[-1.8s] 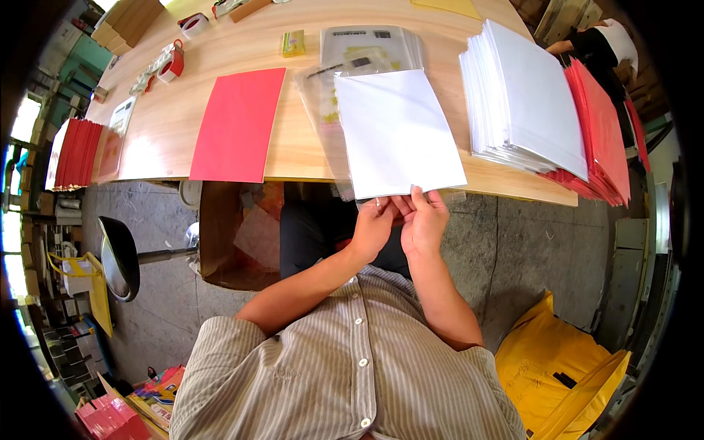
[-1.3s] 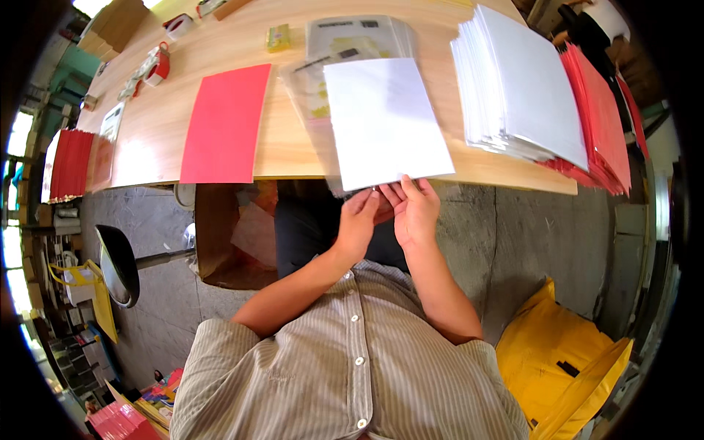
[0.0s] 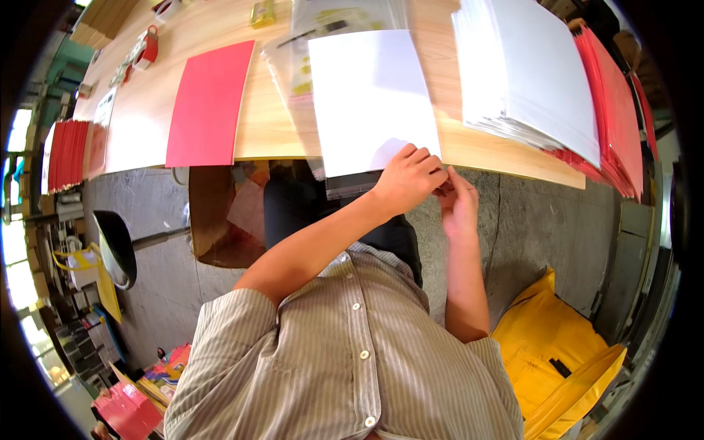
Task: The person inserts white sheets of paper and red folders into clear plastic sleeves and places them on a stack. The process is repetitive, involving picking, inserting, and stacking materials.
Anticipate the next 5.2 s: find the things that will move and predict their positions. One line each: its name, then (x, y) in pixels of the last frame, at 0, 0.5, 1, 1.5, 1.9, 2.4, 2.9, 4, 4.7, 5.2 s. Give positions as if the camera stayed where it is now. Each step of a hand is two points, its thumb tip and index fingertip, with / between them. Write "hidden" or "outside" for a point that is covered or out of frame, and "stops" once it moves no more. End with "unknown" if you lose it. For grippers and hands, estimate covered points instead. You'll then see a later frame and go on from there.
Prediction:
white paper in clear sleeve: (374, 103) (374, 99) (380, 101) (375, 101) (372, 100) (370, 100) (370, 96) (366, 54) (413, 125) (433, 73)
clear printed plastic sleeve: (300, 97) (300, 97) (300, 97) (300, 97) (300, 97) (300, 97) (300, 97) hidden (329, 85) (317, 54)
left hand: (433, 180)/(439, 176) (338, 232)/(340, 230) (237, 239)/(228, 229) (229, 217)/(221, 200) (340, 178)/(338, 170) (335, 166)/(331, 165) (363, 181)/(371, 160) (331, 165)/(325, 135) (322, 144)/(338, 121) (314, 95)/(320, 83)
right hand: (453, 170)/(443, 169) (453, 163)/(447, 162) (468, 169)/(467, 162) (435, 175)/(432, 152) (438, 159)/(439, 155) (436, 148)/(443, 150) (401, 172)/(396, 153) (411, 123)/(404, 130) (454, 171)/(446, 170) (510, 171)/(500, 158)

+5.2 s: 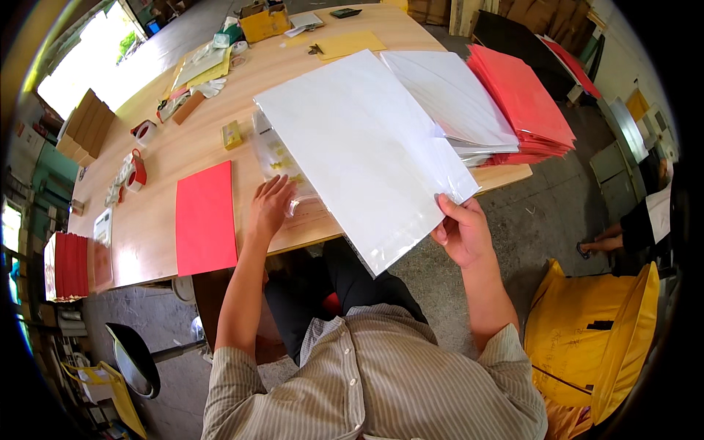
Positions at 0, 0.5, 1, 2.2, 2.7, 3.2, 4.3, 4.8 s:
white paper in clear sleeve: (366, 154) (357, 146) (456, 102) (445, 98) stops
clear printed plastic sleeve: (284, 163) (280, 166) (307, 154) (308, 165) (308, 167) (308, 168) (304, 181) (318, 186)
left hand: (290, 196)/(292, 185) (290, 201)/(291, 188) (288, 202)/(292, 188) (292, 220)/(290, 216) (289, 216)/(286, 216) (285, 221)/(282, 214) (267, 211)/(265, 209) (298, 236)/(298, 233)
right hand: (441, 196)/(433, 192) (456, 179)/(447, 176) (501, 139)/(496, 142) (381, 204)/(381, 200) (379, 196)/(377, 185) (372, 206)/(367, 196) (333, 214)/(326, 189) (333, 183)/(333, 164)

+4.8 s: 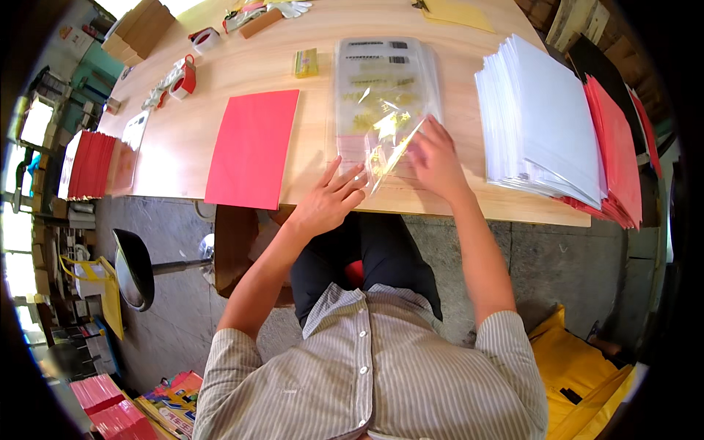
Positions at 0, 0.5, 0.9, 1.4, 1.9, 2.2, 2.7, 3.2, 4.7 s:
left hand: (352, 197)/(354, 194) (357, 228)/(356, 200) (269, 210)/(267, 190) (263, 200)/(266, 189) (268, 205)/(267, 193) (268, 206)/(265, 192) (265, 203)/(264, 191) (263, 204)/(268, 194) (259, 198)/(263, 190)
right hand: (408, 152)/(413, 131) (427, 203)/(411, 216) (416, 222)/(406, 230) (394, 246)/(391, 252) stops

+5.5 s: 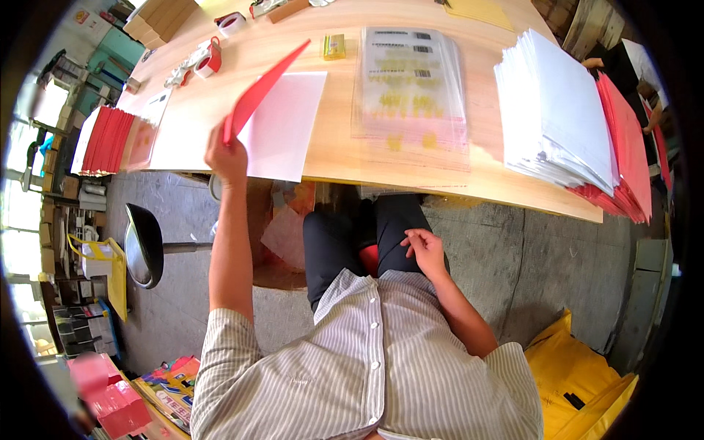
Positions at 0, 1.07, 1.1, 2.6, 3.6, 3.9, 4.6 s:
red paper sheets: (262, 90) (406, 137) (406, 135) (460, 260) (452, 264) (447, 263) (468, 245)
clear printed plastic sleeve: (411, 130) (411, 130) (411, 130) (410, 133) (413, 136) (414, 135) (403, 143)
left hand: (228, 128)/(226, 115) (353, 139)/(352, 122) (352, 138)/(352, 121) (383, 169)/(387, 164) (385, 182)/(391, 169) (389, 173)/(387, 173) (398, 197)/(407, 192)
right hand: (409, 233)/(405, 232) (456, 160)/(457, 146) (456, 159)/(457, 147) (494, 297)/(496, 282) (491, 297)/(494, 282) (488, 295)/(492, 280) (500, 285)/(502, 270)

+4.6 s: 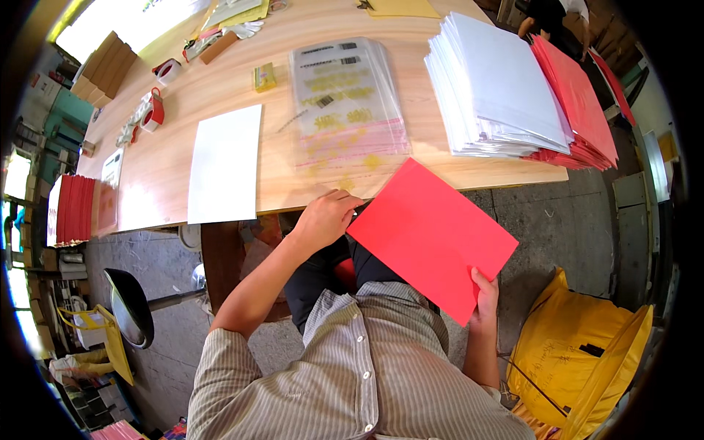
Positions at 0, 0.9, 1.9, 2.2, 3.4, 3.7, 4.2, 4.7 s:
red paper sheets: (433, 239) (434, 236) (431, 236) (428, 234) (423, 234) (418, 236) (413, 228) (415, 219)
clear printed plastic sleeve: (344, 157) (350, 150) (351, 154) (349, 153) (344, 157) (343, 151) (350, 150) (378, 167)
left hand: (351, 211)/(359, 204) (351, 217)/(361, 206) (352, 230)/(347, 212) (350, 229)/(343, 211) (358, 225)/(354, 213) (365, 210)/(366, 205) (366, 205)/(381, 197) (389, 221)/(408, 213)
right hand: (474, 269)/(474, 253) (468, 270)/(467, 257) (470, 270)/(469, 257) (465, 269)/(465, 254) (460, 268)/(459, 253) (457, 271)/(455, 254) (446, 263)/(446, 250) (444, 254)/(441, 244)

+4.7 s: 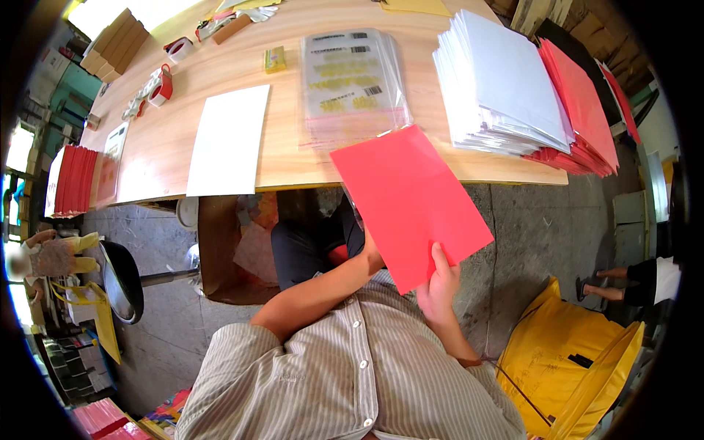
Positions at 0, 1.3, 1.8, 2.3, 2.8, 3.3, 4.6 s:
red paper sheets: (412, 206) (375, 146) (375, 147) (379, 125) (372, 134) stops
clear printed plastic sleeve: (380, 154) (374, 145) (375, 148) (379, 127) (372, 137) (372, 140) (378, 141)
left hand: (386, 208)/(406, 202) (374, 200)/(376, 188) (368, 199)/(371, 190) (373, 199)/(377, 204) (362, 204)/(373, 206) (419, 214)/(421, 206) (251, 267)/(250, 267)
right hand: (439, 243)/(437, 233) (394, 193)/(393, 187) (391, 193)/(390, 188) (391, 173)/(392, 165) (400, 186)/(391, 181) (434, 198)/(427, 193) (449, 188)/(444, 189)

